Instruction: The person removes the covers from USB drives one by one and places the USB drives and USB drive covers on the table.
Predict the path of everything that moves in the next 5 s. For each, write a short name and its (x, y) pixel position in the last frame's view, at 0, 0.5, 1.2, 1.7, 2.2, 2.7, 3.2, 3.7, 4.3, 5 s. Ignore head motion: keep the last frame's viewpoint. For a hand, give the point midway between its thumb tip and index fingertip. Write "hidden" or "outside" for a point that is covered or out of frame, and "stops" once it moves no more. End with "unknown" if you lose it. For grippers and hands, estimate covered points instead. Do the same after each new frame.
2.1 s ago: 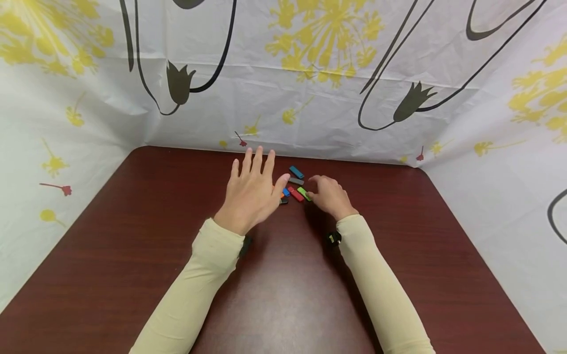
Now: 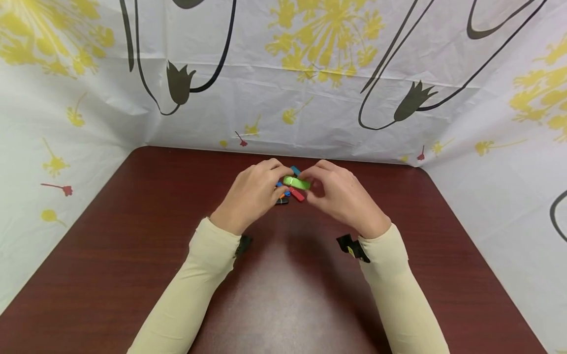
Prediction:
green USB drive: (301, 184) (305, 184) (310, 183) (342, 171) (347, 188) (343, 222) (340, 254) stops
green USB drive cover: (288, 180) (292, 182) (296, 183) (270, 167) (279, 172) (289, 181) (293, 186) (295, 188) (318, 231) (329, 243)
left hand: (297, 184) (300, 186) (305, 185) (280, 171) (288, 177) (297, 185) (300, 190) (303, 193) (324, 236) (334, 248)
right hand: (310, 187) (315, 187) (309, 188) (340, 175) (348, 190) (353, 229) (348, 247) (346, 253) (339, 220) (330, 209)

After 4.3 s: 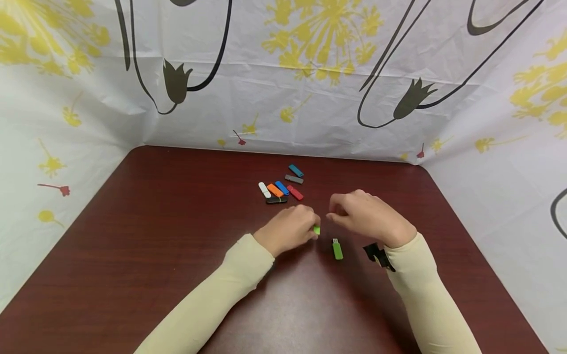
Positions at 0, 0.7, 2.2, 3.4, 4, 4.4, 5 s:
green USB drive cover: (316, 230) (328, 243) stops
red USB drive: (297, 194) (297, 194) (297, 194) (294, 192) (297, 192) (300, 182) (303, 177)
red USB drive cover: (291, 188) (291, 188) (291, 188) (289, 188) (291, 189) (292, 178) (293, 173)
left hand: (323, 235) (333, 248) (300, 189) (265, 162) (267, 164) (270, 165) (283, 170)
right hand: (337, 219) (329, 208) (329, 183) (300, 193) (307, 197) (308, 187) (312, 181)

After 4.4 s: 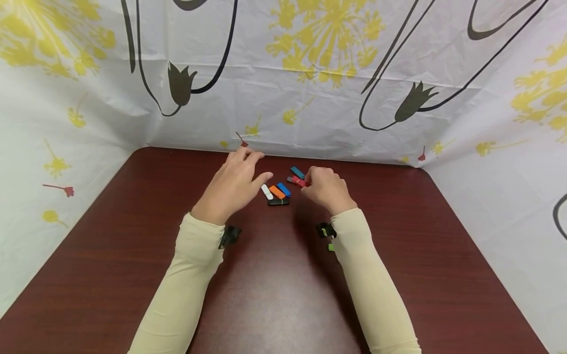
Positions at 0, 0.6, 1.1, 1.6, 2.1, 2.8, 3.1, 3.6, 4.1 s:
red USB drive: (302, 183) (306, 178) (304, 183) (308, 182) (310, 181) (318, 181) (329, 182) (324, 214) hidden
red USB drive cover: (295, 179) (296, 173) (291, 181) (293, 180) (295, 181) (289, 178) (278, 170) (280, 172) (284, 174)
left hand: (273, 166) (286, 171) (301, 184) (302, 184) (305, 186) (299, 181) (288, 174) (291, 175) (294, 179)
right hand: (310, 188) (315, 182) (314, 185) (310, 185) (311, 186) (318, 185) (330, 186) (331, 220) (328, 239)

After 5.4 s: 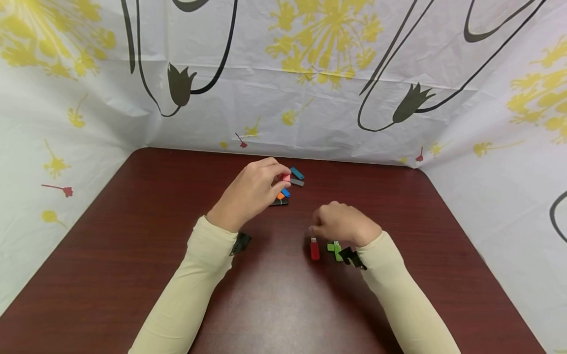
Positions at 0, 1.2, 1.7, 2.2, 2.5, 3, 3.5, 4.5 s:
red USB drive cover: (286, 177) hidden hidden hidden (306, 244) stops
left hand: (295, 181) (308, 237) (313, 241) (313, 242) (308, 216) (276, 174) (257, 160) (273, 168)
right hand: (321, 235) (346, 183) (345, 186) (344, 187) (343, 187) (342, 184) (327, 173) (283, 190)

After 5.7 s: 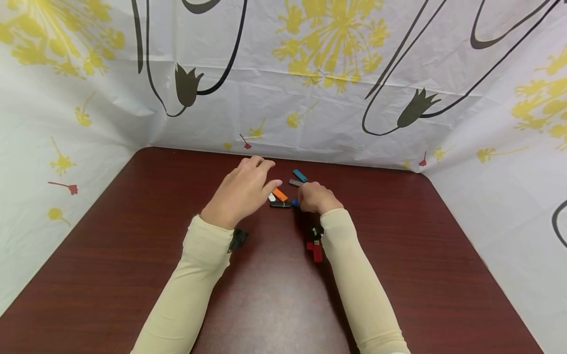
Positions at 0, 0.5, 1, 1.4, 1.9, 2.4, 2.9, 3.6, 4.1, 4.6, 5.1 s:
blue USB drive: (297, 204) (305, 183) (305, 181) (304, 183) (306, 179) (305, 181) (306, 181) (330, 177) (321, 189) hidden hidden
blue USB drive cover: (293, 203) (298, 180) (295, 177) (290, 182) (292, 179) (292, 180) (292, 181) (263, 167) (270, 169) (275, 172) (277, 173)
left hand: (282, 174) (281, 174) (288, 175) (297, 182) (300, 183) (301, 184) (301, 184) (274, 170) (279, 173) (283, 175) (286, 177)
right hand: (310, 206) (309, 183) (308, 181) (307, 184) (308, 181) (305, 184) (306, 185) (329, 181) (324, 190) (310, 220) (304, 242)

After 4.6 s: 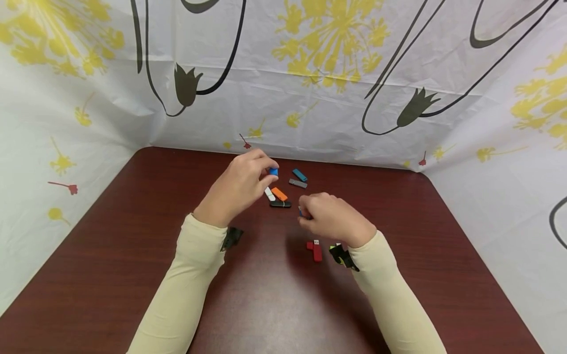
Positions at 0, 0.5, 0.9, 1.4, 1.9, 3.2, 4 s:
blue USB drive cover: (275, 172) (276, 173) (278, 175) (277, 175) (278, 178) (288, 235) hidden
left hand: (283, 175) (286, 177) (287, 179) (287, 180) (288, 182) (291, 239) (295, 244)
right hand: (310, 220) (303, 242) (300, 250) (299, 252) (304, 222) (331, 193) (331, 195)

